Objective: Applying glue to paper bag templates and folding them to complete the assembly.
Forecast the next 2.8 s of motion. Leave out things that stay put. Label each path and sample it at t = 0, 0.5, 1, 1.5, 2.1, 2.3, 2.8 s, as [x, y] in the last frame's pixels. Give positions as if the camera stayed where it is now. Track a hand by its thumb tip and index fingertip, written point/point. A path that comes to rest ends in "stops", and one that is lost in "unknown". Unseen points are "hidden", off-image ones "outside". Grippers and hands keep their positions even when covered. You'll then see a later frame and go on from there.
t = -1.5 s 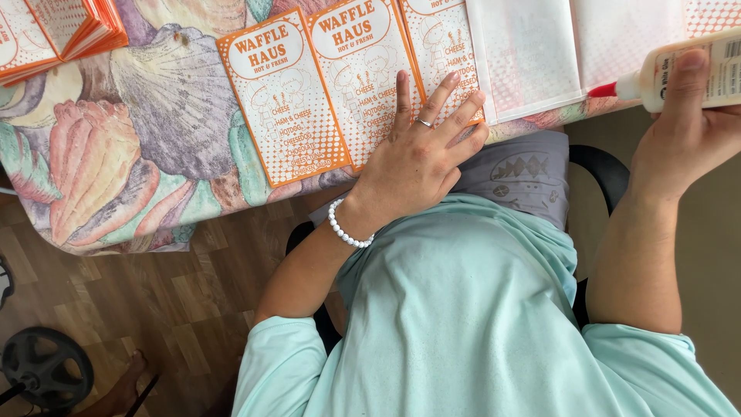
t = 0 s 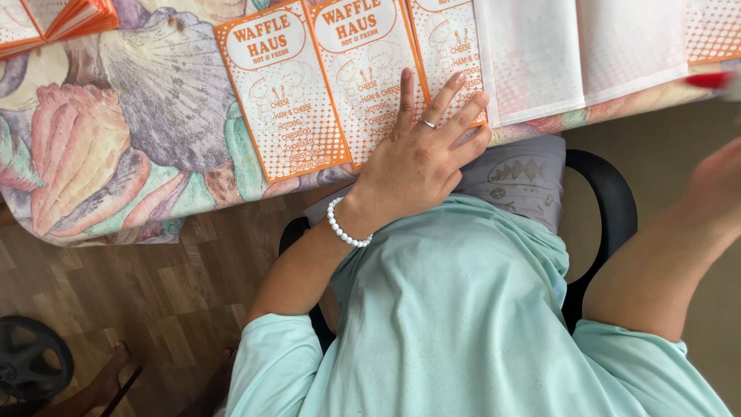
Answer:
white glue bottle with red tip: [729, 83] [594, 70] [589, 58] [587, 32] outside outside outside
left hand: [455, 163]/[483, 133] [458, 164]/[486, 124] [459, 159]/[485, 119] [461, 157]/[479, 125] [464, 145]/[478, 125] stops
right hand: [734, 121]/[721, 115] [554, 63]/[572, 79] [551, 54]/[570, 79] [551, 28]/[579, 55] outside/[576, 11] outside/[580, 0] outside

